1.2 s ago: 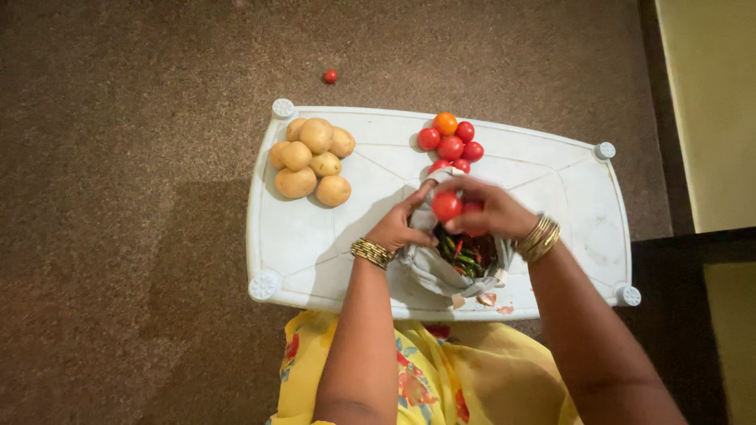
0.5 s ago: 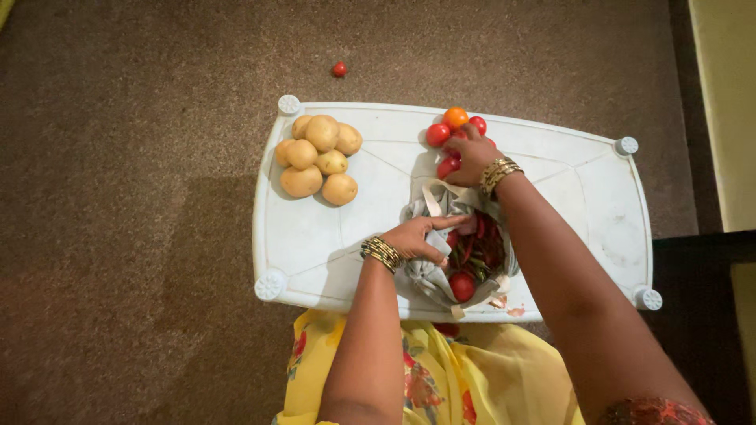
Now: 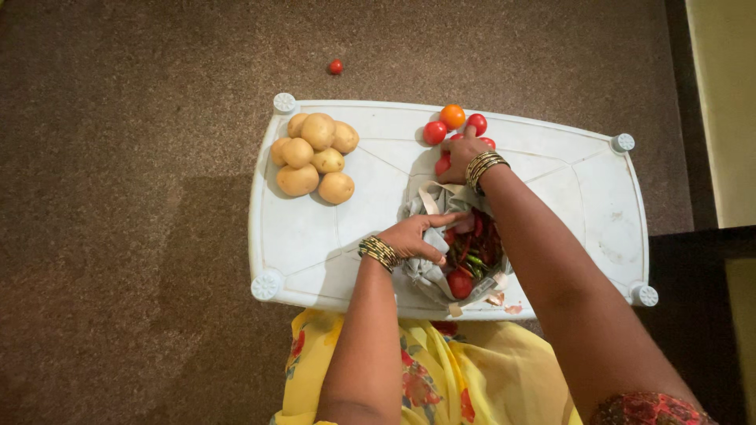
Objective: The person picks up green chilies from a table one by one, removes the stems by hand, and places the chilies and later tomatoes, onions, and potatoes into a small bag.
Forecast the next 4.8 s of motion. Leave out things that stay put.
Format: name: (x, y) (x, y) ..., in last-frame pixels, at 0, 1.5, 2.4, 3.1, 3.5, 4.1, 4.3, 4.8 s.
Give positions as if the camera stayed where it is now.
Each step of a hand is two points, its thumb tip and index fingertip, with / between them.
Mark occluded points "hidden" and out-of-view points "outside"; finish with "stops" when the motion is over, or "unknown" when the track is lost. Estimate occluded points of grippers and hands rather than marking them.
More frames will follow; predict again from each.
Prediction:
grey cloth bag: (458, 250) (486, 251) (464, 241) (456, 238) (444, 233) (453, 250) (456, 245) (440, 234)
orange tomato: (452, 116) (452, 116) (452, 116) (452, 116) (454, 121) (463, 206) hidden hidden
red tomato: (487, 145) (487, 145) (506, 155) hidden hidden hidden hidden hidden
red tomato: (479, 181) (479, 181) (498, 176) hidden hidden hidden hidden hidden
left hand: (442, 263)/(464, 214) (421, 260)/(443, 214) (415, 246)/(436, 198) (408, 238)/(423, 186) (401, 231)/(418, 181) (415, 241)/(427, 186) (414, 240)/(426, 186) (404, 226)/(415, 171)
right hand: (444, 183)/(445, 155) (527, 298)/(510, 242) (490, 162)/(494, 152) (472, 151)/(464, 125) (448, 140)/(447, 113) (468, 227)/(457, 186) (462, 183)/(455, 157) (437, 145)/(431, 124)

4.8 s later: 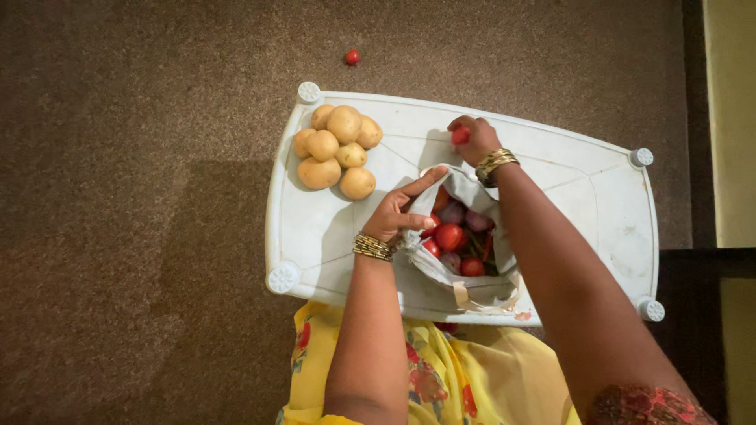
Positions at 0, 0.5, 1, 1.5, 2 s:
grey cloth bag: (463, 238) (472, 254) (455, 240) (452, 257) (469, 247)
red tomato: (461, 135) (448, 247) hidden hidden hidden
large potato: (344, 124) (344, 124) (333, 122) (364, 126) hidden
round potato: (323, 144) (323, 144) (319, 142) (356, 148) (472, 239)
left hand: (428, 228)/(441, 174) (438, 230)/(445, 177) (430, 209)/(437, 188) (436, 223)/(443, 189) (431, 224)/(445, 180)
right hand: (456, 148)/(452, 127) (468, 218)/(454, 193) (313, 167)/(313, 120) (353, 141)/(347, 124) (471, 257)/(462, 221)

